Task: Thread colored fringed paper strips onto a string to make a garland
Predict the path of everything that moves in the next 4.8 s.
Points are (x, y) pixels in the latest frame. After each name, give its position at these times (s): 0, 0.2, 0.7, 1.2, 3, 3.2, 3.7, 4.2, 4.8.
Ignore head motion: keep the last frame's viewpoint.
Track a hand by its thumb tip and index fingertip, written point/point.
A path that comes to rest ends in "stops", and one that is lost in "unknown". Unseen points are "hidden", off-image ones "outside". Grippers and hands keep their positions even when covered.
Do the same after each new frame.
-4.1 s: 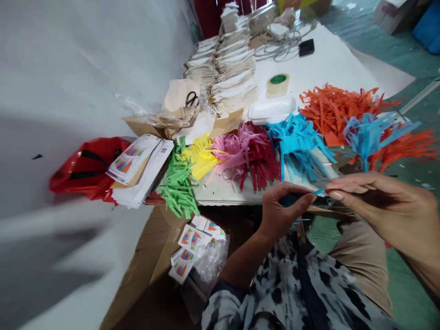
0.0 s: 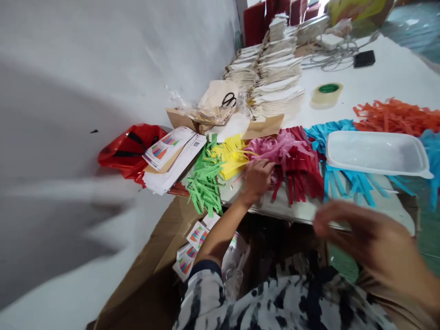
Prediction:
red fringed paper strip: (301, 174) (301, 174) (299, 177) (301, 176) hidden (356, 201) (386, 259) (389, 250) (409, 242)
left hand: (270, 171)/(276, 164) (265, 168)/(269, 162) (278, 168)/(282, 164) (281, 164)/(281, 164) (297, 158)/(300, 140) (362, 204)/(386, 188) (399, 272)/(393, 238) (395, 243)/(407, 227) (378, 224)/(405, 212)
right hand: (310, 205)/(307, 208) (293, 172)/(291, 172) (293, 164)/(294, 166) (293, 158)/(292, 159) unknown

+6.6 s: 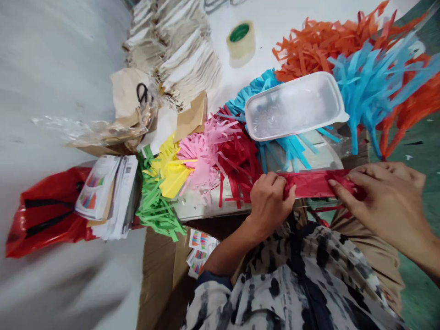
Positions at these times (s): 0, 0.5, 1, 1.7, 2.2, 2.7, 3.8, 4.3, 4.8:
red fringed paper strip: (313, 183) (312, 182) (324, 180) (321, 181) (328, 183) (321, 187) (311, 191) (318, 190) (311, 193)
left hand: (293, 185)/(285, 189) (293, 183)/(289, 180) (309, 195)/(320, 193) (332, 233)/(332, 205) (320, 223)/(326, 201) (310, 218)/(311, 203) (292, 189)/(283, 193) (305, 196)/(310, 193) (276, 203)/(283, 202)
right hand: (336, 184)/(344, 185) (331, 181)/(345, 183) (347, 212)/(331, 190) (349, 209)/(333, 195) (348, 217)/(332, 203) (340, 207)/(328, 193) (328, 189)/(341, 190) (348, 213)/(326, 197) (345, 207)/(331, 196)

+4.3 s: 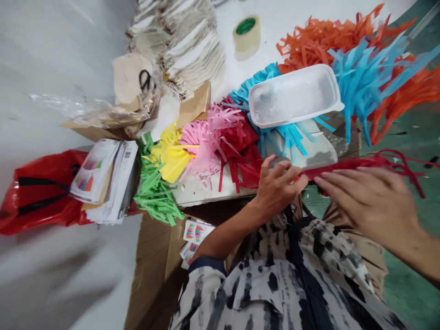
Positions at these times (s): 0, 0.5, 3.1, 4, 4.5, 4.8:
red fringed paper strip: (313, 172) (306, 175) (313, 170) (309, 169) (307, 170) (304, 185)
left hand: (301, 178)/(305, 176) (274, 185)/(281, 184) (306, 173)/(301, 172) (294, 170)/(289, 173) (296, 185)/(305, 175) (296, 196)/(300, 189)
right hand: (339, 194)/(320, 178) (336, 187)/(324, 179) (329, 166)/(323, 168) (324, 163)/(334, 167) (329, 174)/(314, 170) unknown

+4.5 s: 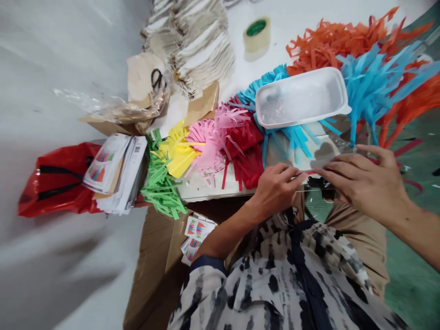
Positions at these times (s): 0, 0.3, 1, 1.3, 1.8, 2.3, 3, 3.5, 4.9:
red fringed paper strip: (311, 172) (306, 186) (308, 205) (295, 220) (288, 207) (281, 184) (278, 183) (284, 193) (310, 200)
left hand: (299, 186)/(308, 177) (298, 197)/(302, 191) (307, 222)/(306, 216) (313, 224)/(303, 214) (303, 196)/(294, 194) (290, 175)/(285, 174) (286, 182)/(286, 181) (295, 197)/(296, 195) (305, 214)/(307, 217)

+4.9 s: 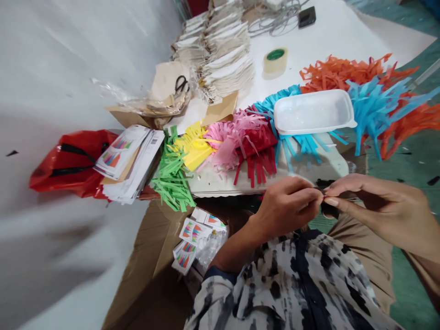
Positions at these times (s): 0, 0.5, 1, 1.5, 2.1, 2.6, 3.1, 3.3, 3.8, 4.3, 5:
white plastic container: (313, 112) (313, 112) (313, 112) (313, 112) (313, 112) (313, 112) (304, 109) (300, 115) stops
red fringed paper strip: (322, 193) (323, 195) (308, 201) (306, 200) (325, 196) (338, 186) (397, 56) (348, 118) stops
left hand: (321, 200)/(322, 204) (328, 203)/(327, 203) (338, 208)/(331, 197) (342, 203)/(332, 196) (345, 199)/(337, 192) (341, 175)/(330, 179) (298, 124)/(298, 126) (293, 133)/(293, 135) (232, 129)/(236, 130) (235, 170)/(237, 170) (238, 156)/(242, 154)
right hand: (329, 202)/(328, 195) (331, 201)/(335, 192) (337, 199)/(340, 194) (339, 198)/(340, 191) (348, 196)/(347, 196) unknown

